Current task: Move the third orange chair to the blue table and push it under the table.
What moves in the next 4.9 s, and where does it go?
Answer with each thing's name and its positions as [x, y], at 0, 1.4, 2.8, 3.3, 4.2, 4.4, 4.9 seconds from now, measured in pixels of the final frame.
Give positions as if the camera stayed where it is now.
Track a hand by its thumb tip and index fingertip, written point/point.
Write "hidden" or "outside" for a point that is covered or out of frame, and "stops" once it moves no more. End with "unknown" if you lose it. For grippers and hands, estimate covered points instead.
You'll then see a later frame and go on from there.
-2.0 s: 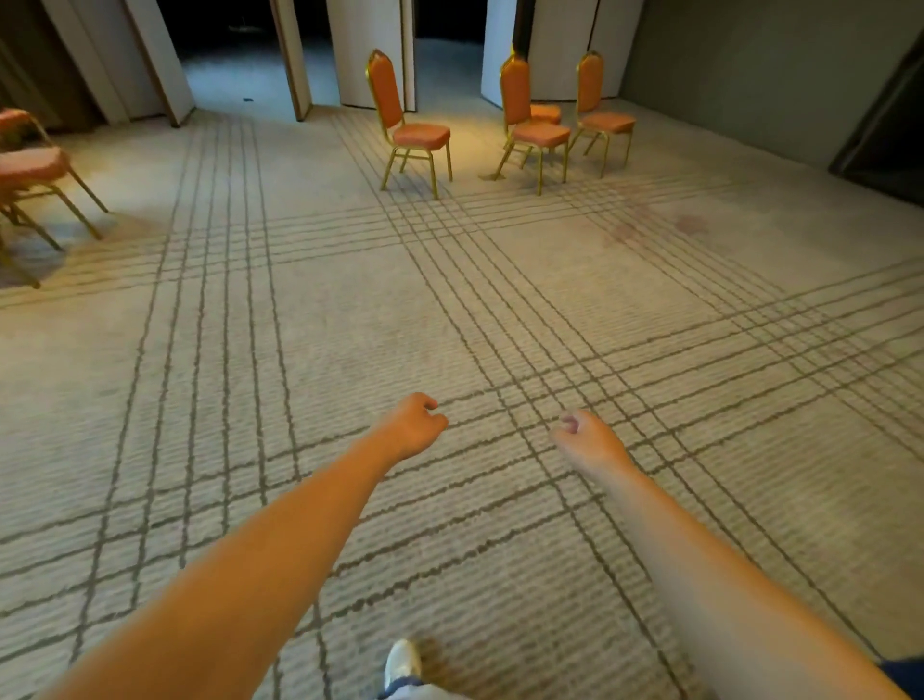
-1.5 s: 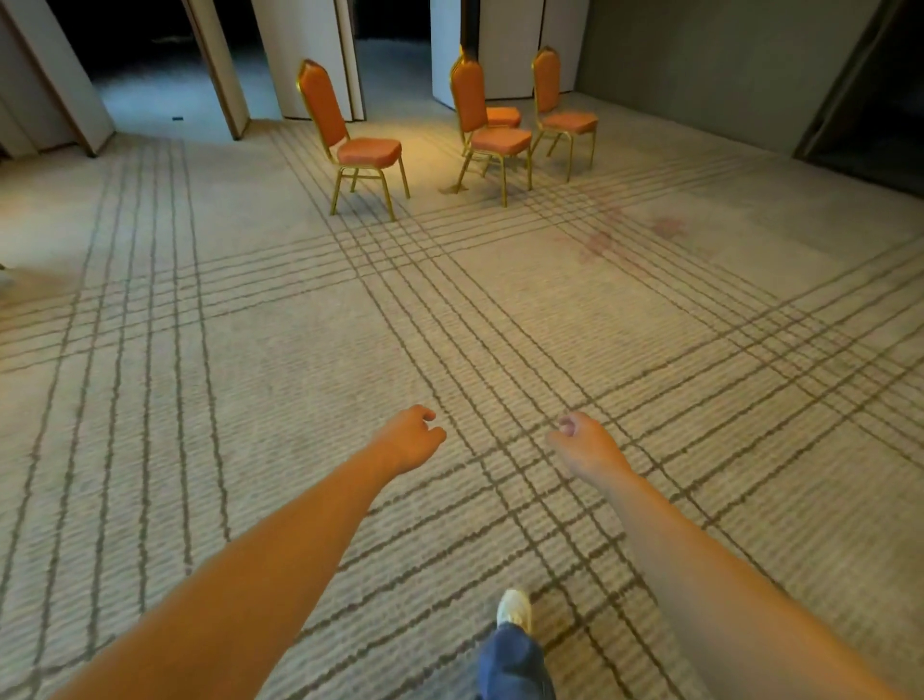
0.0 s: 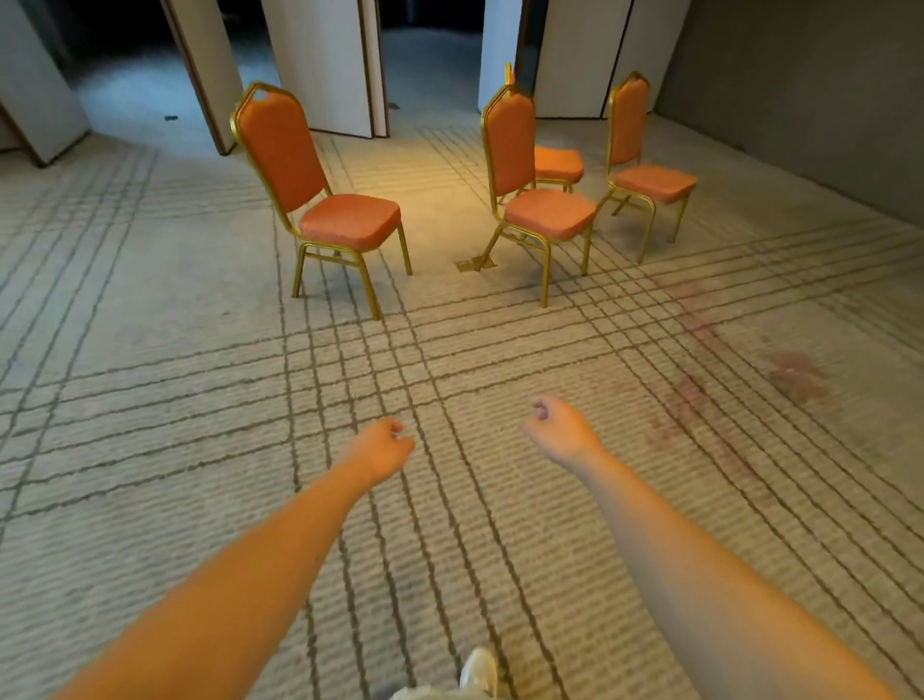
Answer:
left hand: [410, 437]/[397, 429] [425, 147]/[416, 152] [340, 125]/[333, 136] [352, 146]/[352, 157] [362, 180]/[365, 188] [364, 198]/[369, 206] [371, 217]/[383, 225]
right hand: [521, 416]/[530, 402] [465, 140]/[467, 142] [340, 108]/[333, 113] [337, 126]/[330, 134] [325, 165]/[320, 174] [324, 180]/[320, 192] [313, 203]/[305, 209]

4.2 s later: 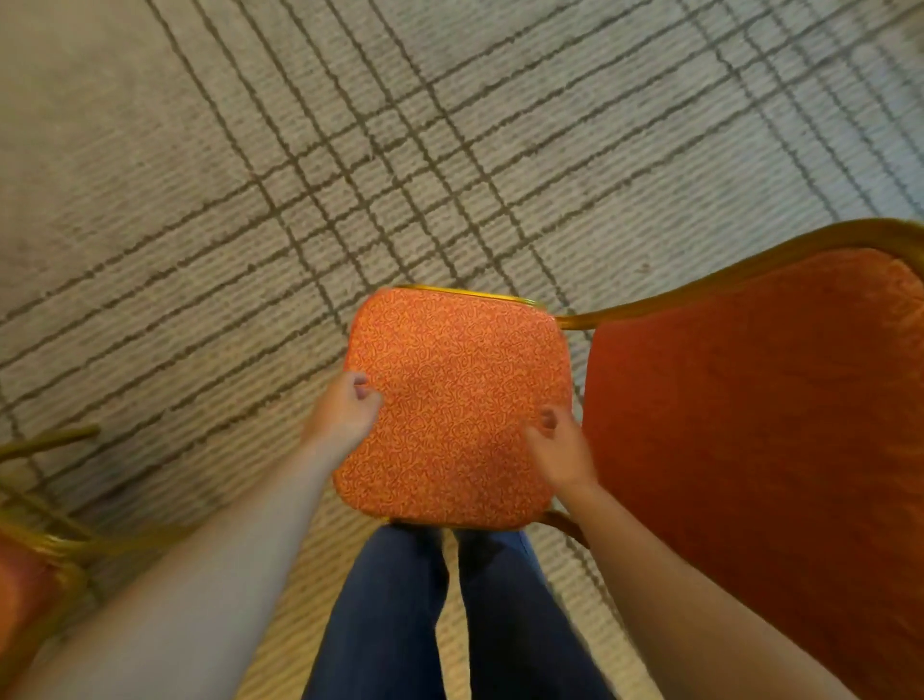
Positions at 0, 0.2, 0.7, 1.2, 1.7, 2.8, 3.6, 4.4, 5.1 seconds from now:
orange chair with gold frame: [465, 407] [465, 407] [457, 407] [451, 405] [452, 400] [465, 389] [507, 413] [480, 227] outside
left hand: [376, 394]/[368, 381] [384, 385]/[370, 374] [371, 365]/[341, 362] [339, 350]/[340, 373] [338, 347]/[341, 377] [331, 334]/[335, 365] [276, 290]/[288, 355] [203, 23]/[259, 165] outside
right hand: [518, 425]/[533, 411] [526, 425]/[536, 414] [546, 392]/[567, 388] [570, 379]/[561, 389] [569, 370]/[548, 390] [590, 358]/[562, 376] [737, 320]/[684, 377] [738, 72]/[656, 194] outside

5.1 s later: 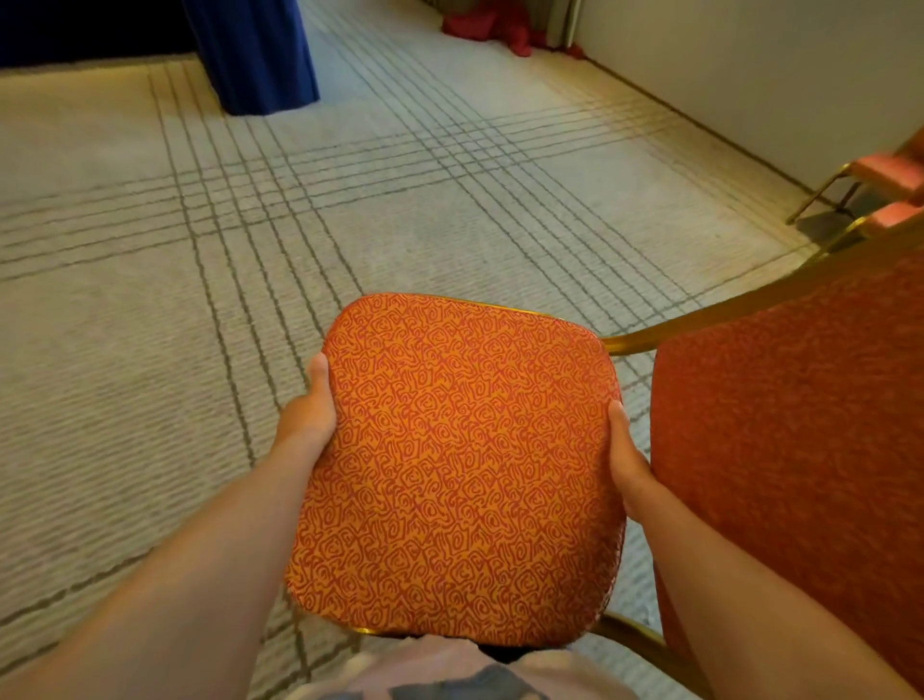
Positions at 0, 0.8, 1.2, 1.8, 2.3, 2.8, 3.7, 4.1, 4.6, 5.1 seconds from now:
orange chair with gold frame: [468, 469] [469, 248] [453, 150] [475, 101] [462, 68] [443, 20] outside outside outside outside
left hand: [325, 356]/[324, 416] [380, 167]/[373, 219] [389, 69]/[380, 118] [405, 45]/[406, 79] [401, 22]/[402, 51] outside outside outside outside outside
right hand: [614, 395]/[588, 436] [557, 205]/[546, 245] [533, 103]/[526, 158] [543, 81]/[536, 104] [519, 52]/[511, 72] [496, 8]/[488, 25] outside outside outside outside

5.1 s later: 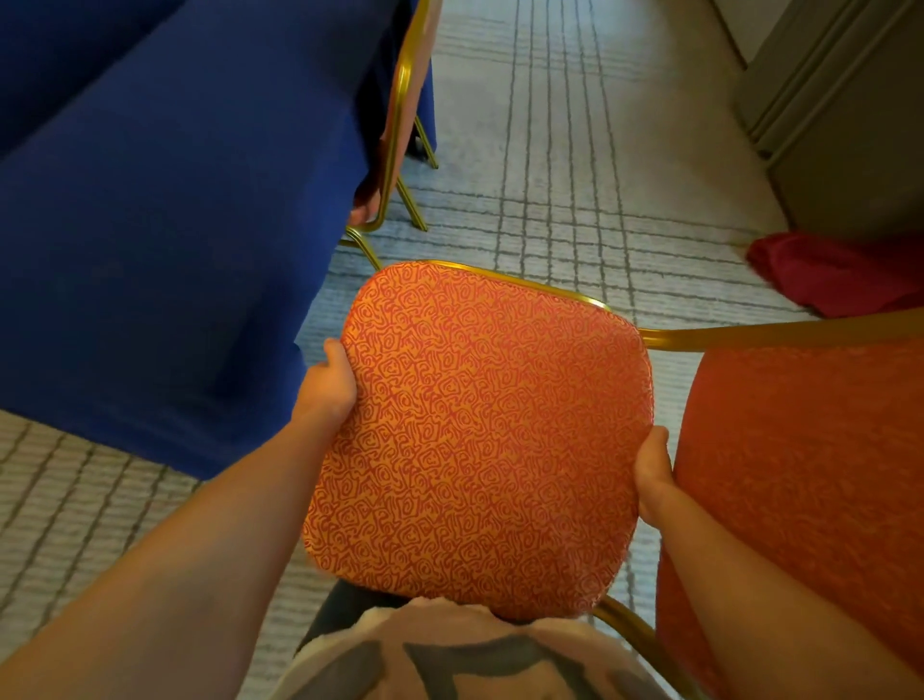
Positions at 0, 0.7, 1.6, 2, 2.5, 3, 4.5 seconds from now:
orange chair with gold frame: [491, 439] [450, 278] [437, 309] [435, 313] [457, 301] stops
left hand: [333, 340]/[338, 371] [348, 190]/[355, 229] [365, 261]/[358, 286] [365, 264]/[357, 293] [404, 273]/[392, 283] [456, 223]/[449, 228] [595, 194]/[576, 196]
right hand: [651, 426]/[615, 435] [559, 267]/[541, 285] [517, 293]/[508, 317] [514, 297]/[509, 317] [490, 295]/[504, 295] [509, 244]/[511, 246] [632, 157]/[615, 152]

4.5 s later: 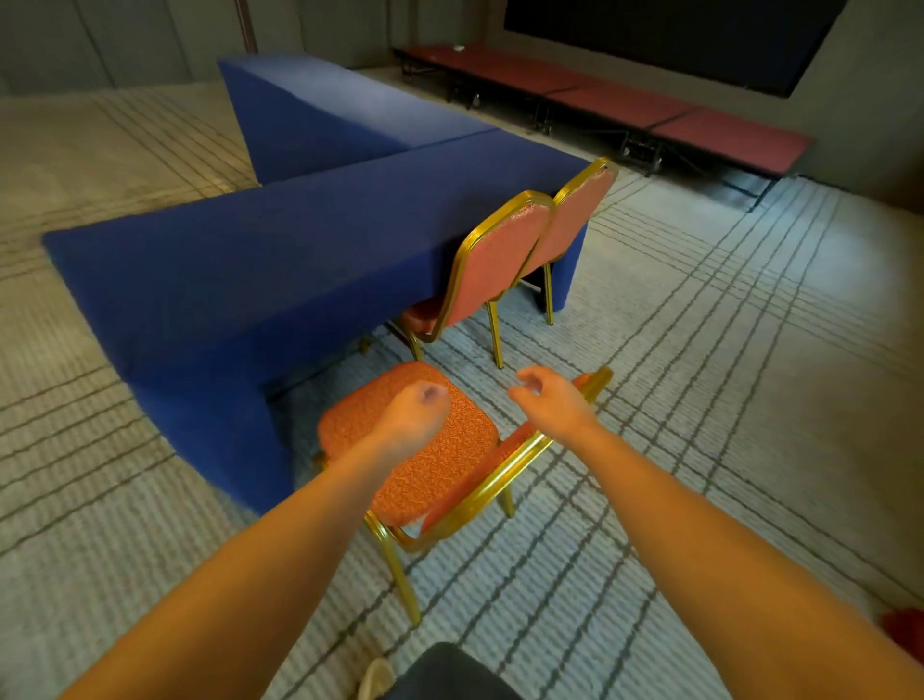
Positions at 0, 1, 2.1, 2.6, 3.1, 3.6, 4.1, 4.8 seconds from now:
orange chair with gold frame: [440, 455] [440, 455] [431, 439] [431, 438] [405, 408] [372, 373] [377, 364] [369, 335]
left hand: [447, 398]/[444, 391] [525, 416]/[537, 429] [453, 476]/[428, 502] [451, 478]/[435, 522] [408, 446]/[400, 485] [342, 376]/[323, 411] [313, 342]/[302, 367] [324, 301]/[316, 324]
right hand: [511, 384]/[518, 373] [562, 375]/[561, 383] [509, 419]/[517, 423] [519, 415]/[537, 422] [493, 385]/[503, 402] [424, 325]/[436, 342] [394, 292]/[406, 301] [375, 277]/[390, 286]

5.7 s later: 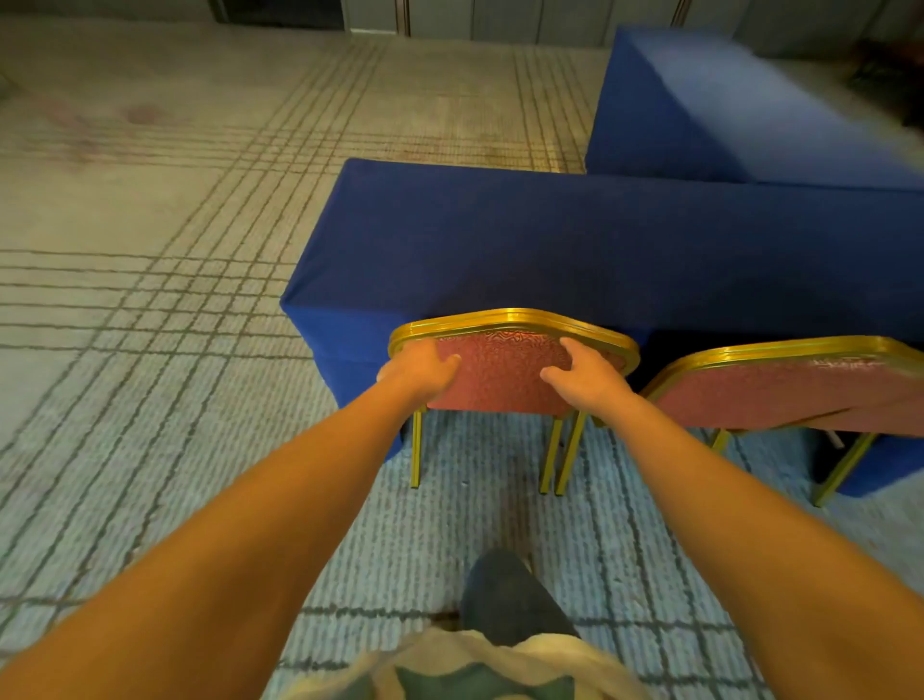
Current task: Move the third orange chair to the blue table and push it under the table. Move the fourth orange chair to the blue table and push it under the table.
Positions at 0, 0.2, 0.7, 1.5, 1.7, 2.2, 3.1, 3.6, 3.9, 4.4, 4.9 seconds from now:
left hand: [458, 356]/[439, 353] [447, 374]/[433, 374] [351, 471]/[336, 460] outside outside outside outside outside outside outside outside
right hand: [540, 368]/[562, 339] [533, 390]/[551, 359] [476, 472]/[488, 427] [41, 531]/[79, 469] outside outside outside outside outside outside outside

